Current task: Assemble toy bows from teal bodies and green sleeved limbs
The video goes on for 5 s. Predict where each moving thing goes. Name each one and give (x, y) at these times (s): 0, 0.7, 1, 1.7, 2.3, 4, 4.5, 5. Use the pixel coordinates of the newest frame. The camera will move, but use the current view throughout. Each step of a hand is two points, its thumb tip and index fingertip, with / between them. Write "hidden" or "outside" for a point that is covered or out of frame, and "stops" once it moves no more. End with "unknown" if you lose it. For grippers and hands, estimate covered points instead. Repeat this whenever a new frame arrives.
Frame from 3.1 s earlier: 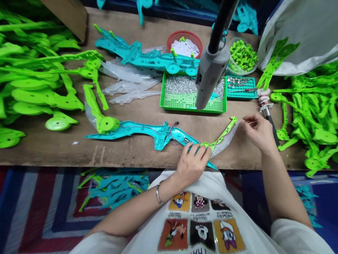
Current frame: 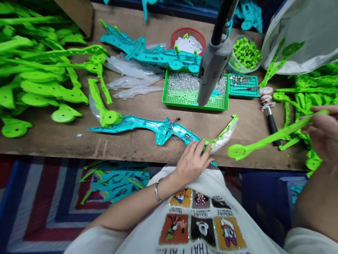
green limb with clear sleeve: (222, 137) (224, 135) (224, 135) (217, 146) (214, 146) (223, 136) stops
green limb cover with round disc: hidden (245, 142) (245, 128) (245, 128) (245, 128) (240, 137) (250, 142) (235, 139)
left hand: (211, 159)/(210, 145) (206, 149)/(208, 145) (209, 143)/(209, 140) (207, 143)/(209, 140) (208, 147)/(209, 136) (206, 151)/(211, 145) (206, 150)/(210, 144) (215, 156)/(211, 138)

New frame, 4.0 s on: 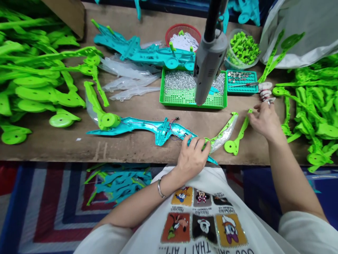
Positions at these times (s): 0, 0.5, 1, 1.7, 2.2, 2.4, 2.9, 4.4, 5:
green limb with clear sleeve: (223, 135) (223, 135) (224, 134) (226, 136) (225, 136) (226, 136) (225, 135) (225, 136) (230, 132)
green limb cover with round disc: (240, 135) (250, 139) (235, 137) (223, 133) (223, 134) (224, 133) (225, 131) stops
left hand: (206, 150)/(211, 144) (206, 149)/(210, 142) (215, 155)/(210, 137) (219, 153)/(218, 135) (215, 150)/(216, 135) (216, 150)/(217, 134) (216, 149)/(220, 134) (215, 150)/(218, 134) (214, 153)/(217, 129)
right hand: (250, 113)/(254, 107) (250, 113)/(251, 110) (246, 114)/(248, 108) (234, 113)/(236, 112) stops

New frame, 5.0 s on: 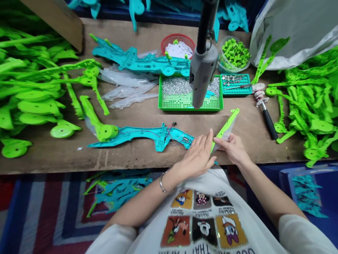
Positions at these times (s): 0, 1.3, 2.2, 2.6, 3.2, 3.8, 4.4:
teal toy bow body: (162, 136) (145, 129) stops
green limb with clear sleeve: (227, 132) (222, 134) (214, 139) (209, 138) stops
green limb cover with round disc: (223, 131) (218, 132) (210, 136) (209, 132) (206, 133) stops
gray electric screwdriver: (202, 73) (202, 73) (202, 73) (202, 73) (202, 73) (200, 64) (217, 67)
left hand: (213, 154)/(215, 131) (200, 148)/(200, 142) (193, 152)/(193, 143) (217, 135)/(205, 138) (205, 138)/(202, 132) (204, 168)/(200, 144) (202, 161)/(199, 144)
right hand: (214, 140)/(216, 137) (202, 148)/(206, 142) (223, 113)/(224, 110) (222, 109)/(221, 110) (218, 111)/(218, 115) (189, 99)/(195, 81) (195, 78)/(199, 74)

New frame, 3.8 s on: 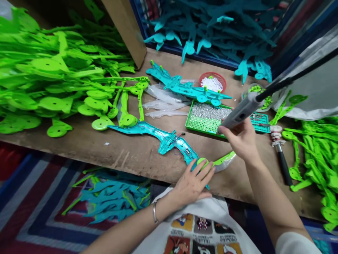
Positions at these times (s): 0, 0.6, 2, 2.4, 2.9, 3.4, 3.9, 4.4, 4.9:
gray electric screwdriver: (243, 110) (253, 113) (285, 140) (283, 130) (266, 120) (263, 117) (274, 160) (254, 152) hidden
left hand: (214, 197)/(215, 169) (214, 188)/(213, 169) stops
right hand: (220, 129)/(229, 116) (228, 113)/(232, 110) (253, 136)/(257, 135) (248, 131)/(251, 127) (240, 118)/(244, 115) (240, 116)/(243, 114) (238, 156)/(243, 149) (224, 160)/(228, 155) unknown

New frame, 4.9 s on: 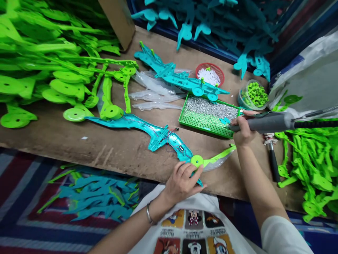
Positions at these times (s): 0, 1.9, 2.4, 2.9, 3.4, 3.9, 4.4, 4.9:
teal toy bow body: (158, 138) (161, 138) (159, 139) (163, 142) (190, 157) (193, 161) (190, 160) (190, 160)
green limb with clear sleeve: (217, 163) hidden (212, 166) (217, 167) (245, 163) (248, 165) stops
green limb cover with round disc: (214, 159) (199, 162) (209, 163) (215, 164) (244, 161) stops
gray electric screwdriver: hidden hidden (240, 137) (244, 114) stops
left hand: (205, 184)/(203, 168) (206, 186)/(201, 164) (204, 194)/(197, 166) (159, 158)/(163, 149) (185, 174)/(189, 166) (198, 145)/(201, 136) (187, 153)/(189, 149) (186, 153)/(187, 146)

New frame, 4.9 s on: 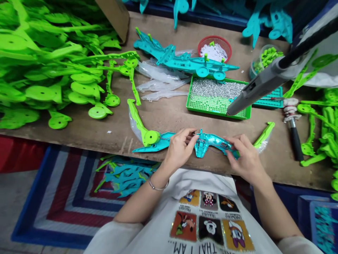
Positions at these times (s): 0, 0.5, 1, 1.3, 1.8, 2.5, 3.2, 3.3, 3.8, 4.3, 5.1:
left hand: (197, 136)/(197, 130) (200, 150)/(202, 137) (196, 144)/(211, 139) (201, 144)/(208, 145) (200, 140)/(215, 142) (198, 140)/(218, 130) (214, 143)/(217, 141) (214, 142)/(214, 142) (214, 148)/(220, 148) (211, 146)/(218, 145) (207, 143)/(209, 144)
right hand: (230, 149)/(224, 137) (220, 141)/(214, 137) (218, 138)/(214, 136) (217, 138)/(212, 138) (219, 138)/(214, 137) (202, 149)/(202, 142) (204, 156)/(201, 147) (205, 156)/(202, 148) (206, 157)/(202, 150) (206, 157)/(200, 149) (209, 152)/(208, 147)

